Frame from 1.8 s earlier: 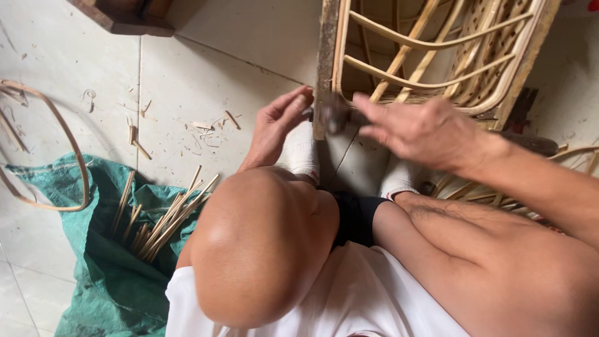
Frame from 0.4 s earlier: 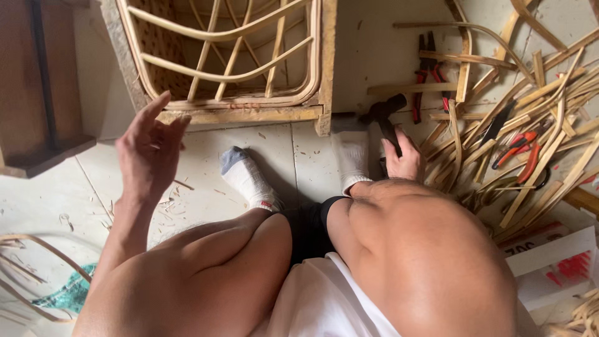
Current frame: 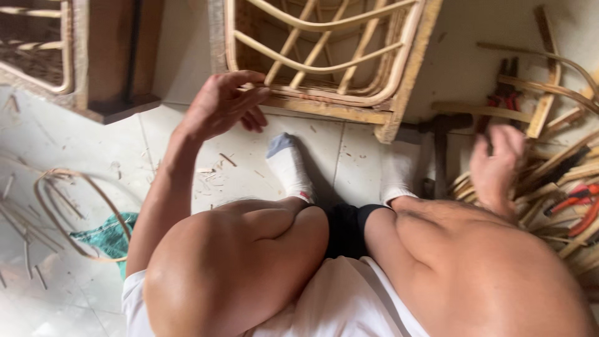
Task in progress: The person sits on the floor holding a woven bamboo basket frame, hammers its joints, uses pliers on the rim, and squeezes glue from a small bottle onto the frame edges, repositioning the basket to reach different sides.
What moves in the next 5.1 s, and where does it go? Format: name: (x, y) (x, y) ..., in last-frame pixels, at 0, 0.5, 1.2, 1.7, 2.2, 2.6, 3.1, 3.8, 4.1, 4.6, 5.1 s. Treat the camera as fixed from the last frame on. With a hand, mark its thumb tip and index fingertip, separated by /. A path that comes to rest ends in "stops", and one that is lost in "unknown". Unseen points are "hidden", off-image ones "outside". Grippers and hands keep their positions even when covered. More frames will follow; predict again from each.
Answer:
red and black handled pliers: (504, 92) (511, 105) (411, 101) (404, 105) (393, 92) (333, 82) (378, 80) (436, 141) (407, 110) (396, 98) (316, 88)
woven bamboo basket in wooden mold: (323, 47) (333, 50) (336, 60) (339, 63) (342, 60) (337, 64) (345, 66) (327, 58) (341, 60) (359, 56) (345, 60)
left hand: (262, 89)/(268, 82) (281, 107)/(290, 100) (313, 120)/(322, 134) (319, 116)/(326, 124) (274, 124)/(295, 139) (282, 115)/(295, 120) (289, 114)/(303, 116) (275, 114)/(290, 121) (281, 111)/(297, 114) (296, 113)/(307, 113) (304, 112)/(312, 111)
right hand: (482, 142)/(489, 135) (504, 127)/(528, 112) (484, 128)/(450, 91) (474, 126)/(463, 99) (463, 112)/(437, 86) (398, 85)/(375, 57) (441, 92)/(434, 67) (455, 162)/(473, 151) (465, 136)/(444, 101) (462, 123)/(434, 82) (372, 79)/(367, 64)

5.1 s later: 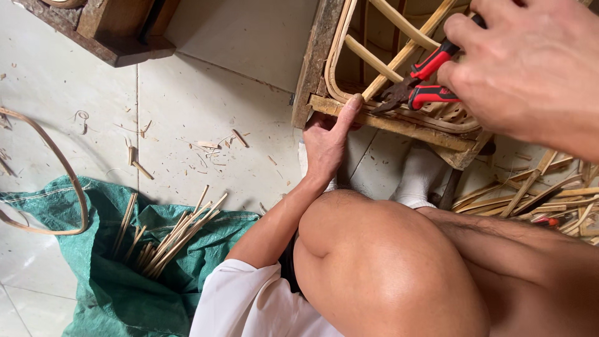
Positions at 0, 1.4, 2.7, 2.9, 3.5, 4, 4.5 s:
dark metal hammer: (453, 183) (453, 183) (453, 183) (452, 158) outside (579, 153) outside
red and black handled pliers: (416, 86) (499, 112) (547, 124) stops
woven bamboo basket in wooden mold: (407, 61) (401, 63) (394, 25) (395, 19) (386, 39) (392, 46) (393, 45)
left hand: (355, 104)/(354, 104) (361, 113)/(362, 130) (327, 129)/(334, 91) (328, 125)/(333, 90) (326, 125)/(331, 92) (332, 127)/(336, 93) (332, 127)/(336, 95)
right hand: (471, 91)/(465, 75) (533, 147)/(531, 120) (470, 151)/(483, 147) (417, 157)/(435, 149) (491, 166)/(491, 158) (490, 147)/(495, 136) (499, 132)/(508, 118)

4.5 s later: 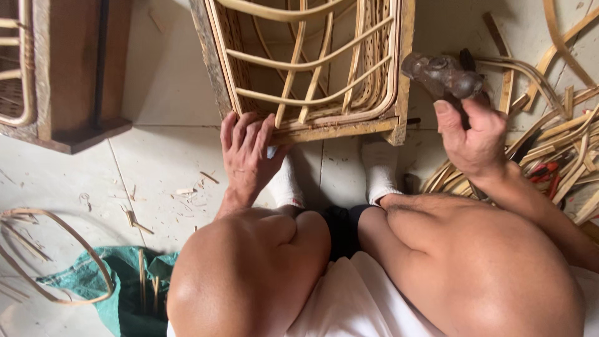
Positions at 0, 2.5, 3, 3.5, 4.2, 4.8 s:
dark metal hammer: (451, 86) hidden (142, 49) (178, 116) (155, 120) (466, 122)
woven bamboo basket in wooden mold: (309, 54) outside outside outside (347, 8) (326, 44)
left hand: (287, 141)/(272, 113) (236, 107)/(245, 94) (218, 105)/(243, 90) (206, 99)/(223, 77) (212, 97)/(226, 79) (285, 138)/(276, 117)

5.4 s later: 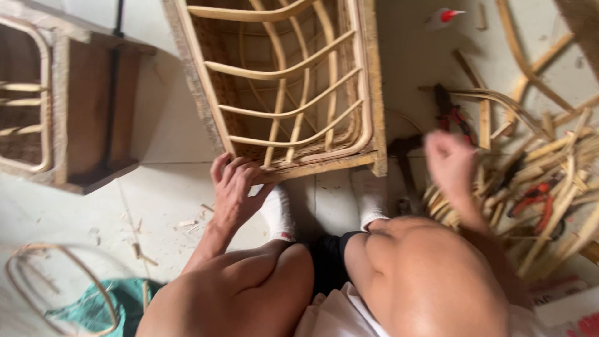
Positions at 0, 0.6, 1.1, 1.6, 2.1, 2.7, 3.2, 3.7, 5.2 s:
small glue bottle with red cap: (440, 19) outside outside outside outside outside outside outside outside
woven bamboo basket in wooden mold: (281, 75) (302, 59) (309, 46) (307, 41) (307, 39) (304, 45) (299, 49) (300, 53) (291, 59)
left hand: (274, 180)/(259, 167) (162, 14)/outside outside outside outside outside outside outside outside
right hand: (427, 137)/(433, 136) outside outside outside outside outside outside outside outside/(384, 21)

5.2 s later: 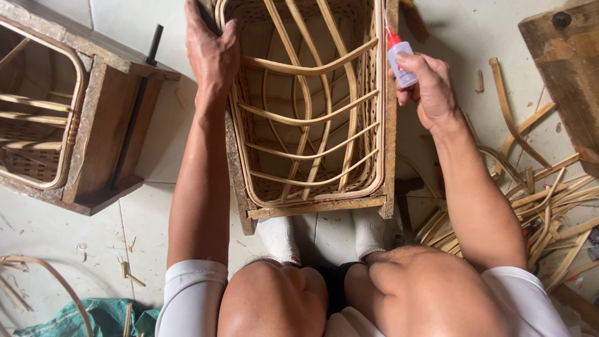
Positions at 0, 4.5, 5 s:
woven bamboo basket in wooden mold: (311, 98) (310, 139) (310, 139)
left hand: (234, 16)/outside outside (29, 267)/(6, 264)

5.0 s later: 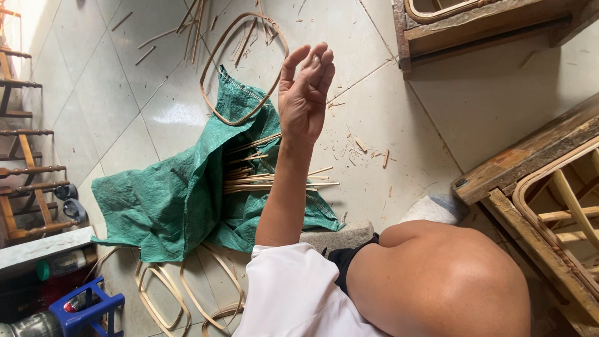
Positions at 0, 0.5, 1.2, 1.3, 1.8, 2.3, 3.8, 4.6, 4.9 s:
left hand: (309, 67)/(306, 50) (316, 78)/(325, 54) outside outside outside outside (408, 239)/(385, 228) (420, 240)/(400, 233) (420, 240)/(400, 233)

